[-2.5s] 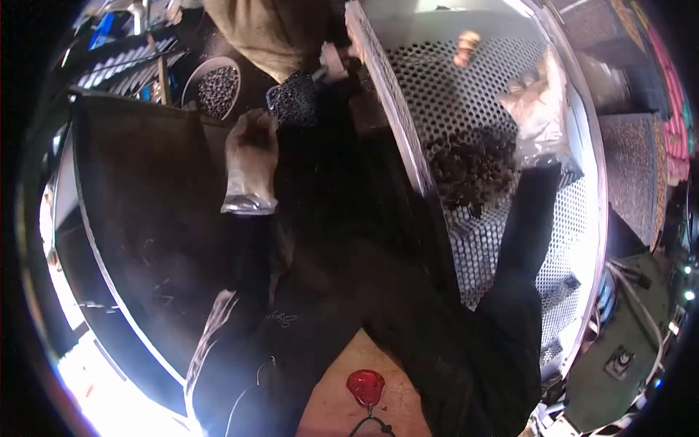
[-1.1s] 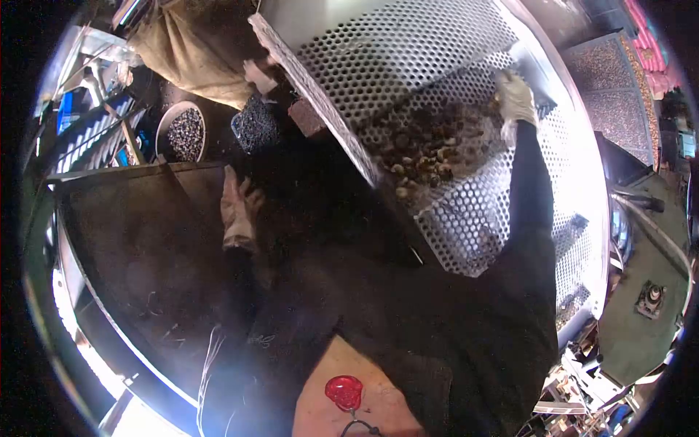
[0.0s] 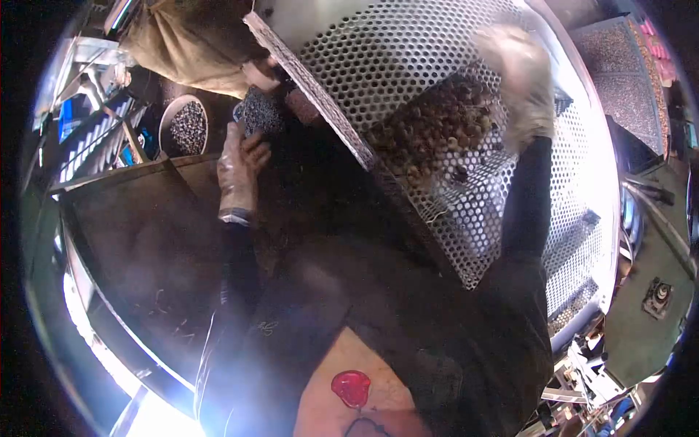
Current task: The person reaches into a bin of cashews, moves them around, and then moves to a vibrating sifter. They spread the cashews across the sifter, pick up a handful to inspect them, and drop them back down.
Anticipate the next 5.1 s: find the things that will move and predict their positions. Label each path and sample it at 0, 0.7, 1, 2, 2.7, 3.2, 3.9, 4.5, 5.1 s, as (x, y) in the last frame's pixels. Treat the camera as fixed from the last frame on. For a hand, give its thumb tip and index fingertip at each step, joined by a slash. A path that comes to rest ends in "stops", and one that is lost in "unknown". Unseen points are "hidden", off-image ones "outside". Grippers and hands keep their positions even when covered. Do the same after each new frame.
handful of cashews: hidden hidden hidden (394, 155) (472, 119) (492, 101) (426, 64) (438, 55) (456, 54)
left hand: (229, 128)/(246, 128) (214, 106)/(228, 94) (479, 91)/(471, 68) (428, 134)/(433, 119) (474, 87)/(465, 69) (415, 42)/(392, 36) (448, 113)/(404, 52) (394, 60)/(397, 56) outside/(381, 6)
right hand: (480, 44)/(482, 42) (472, 80)/(476, 75) (481, 70)/(498, 69) (409, 130)/(388, 122) (492, 103)/(474, 88) (525, 86)/(500, 51) (465, 45)/(430, 17) (478, 46)/(447, 18) (487, 33)/(460, 2)

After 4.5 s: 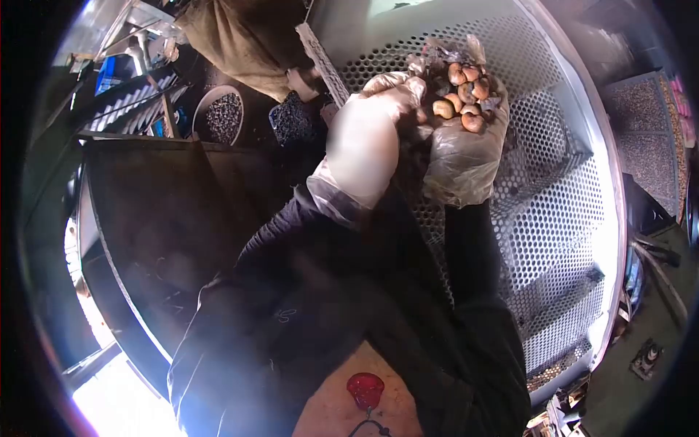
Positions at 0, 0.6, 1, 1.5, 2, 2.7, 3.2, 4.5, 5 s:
handful of cashews: (461, 92) (478, 93) (477, 97) (476, 101) (479, 105) (476, 100) hidden (479, 87) (483, 88)
left hand: (417, 91)/(422, 87) (416, 32)/(414, 38) (474, 93)/(462, 77) (422, 50)/(425, 61) (259, 75)/(283, 66) (442, 80)/(425, 46) (495, 124)/(485, 99) (421, 22)/(451, 35) (424, 9)/(474, 30)
right hand: (500, 88)/(473, 56) (510, 75)/(487, 43) (509, 96)/(493, 82) (508, 87)/(493, 77) (515, 75)/(476, 44) (506, 77)/(478, 46) (501, 94)/(489, 71) (504, 74)/(488, 54) (506, 68)/(485, 39)

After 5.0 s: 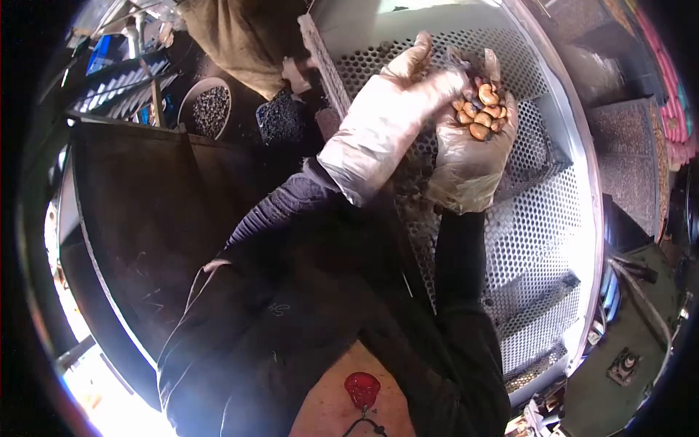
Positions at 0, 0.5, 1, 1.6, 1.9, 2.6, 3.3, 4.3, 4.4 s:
handful of cashews: (479, 107) (327, 52) hidden hidden hidden hidden hidden hidden hidden
handful of cashews: hidden hidden hidden (441, 198) (396, 172) (416, 167) (449, 136) (357, 132) (322, 150)
left hand: (448, 36)/(487, 59) (292, 18)/(335, 12) (198, 112)/(211, 107) (247, 109)/(271, 116) (279, 80)/(306, 94) (273, 89)/(310, 104) (440, 80)/(474, 102) (332, 92)/(340, 111) (289, 122)/(301, 128)
right hand: (503, 90)/(487, 62) (326, 57)/(332, 23) (508, 102)/(497, 89) (486, 126)/(491, 127) (388, 168)/(399, 175) (425, 131)/(401, 128) (548, 121)/(513, 92) (427, 199)/(439, 195) (437, 206)/(447, 203)

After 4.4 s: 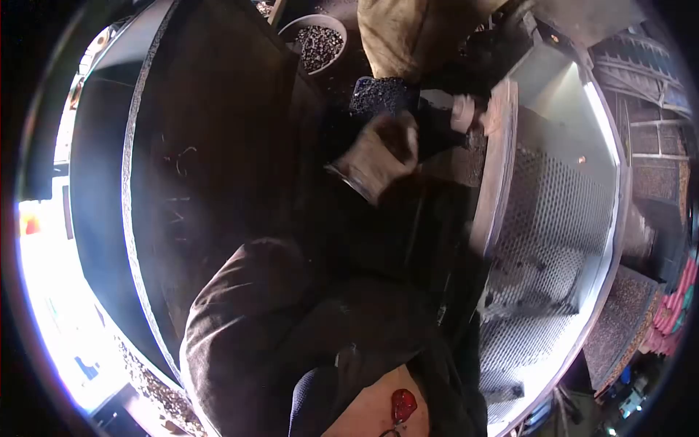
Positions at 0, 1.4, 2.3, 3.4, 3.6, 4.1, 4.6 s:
handful of cashews: (396, 140) (408, 167) (408, 196) (435, 180) (434, 181) (427, 192) (412, 175)
left hand: (389, 105)/(395, 114) (447, 119)/(421, 147) (443, 148)/(457, 176) (439, 127)/(476, 144) (437, 130)/(472, 146) (452, 142)/(475, 173) (442, 134)/(457, 153)
right hand: (444, 245)/(453, 248) (543, 242)/(545, 247) (520, 233)/(518, 228) (468, 259)/(481, 255) (461, 257)/(466, 253) (516, 177)/(493, 175) (507, 295)/(517, 287)

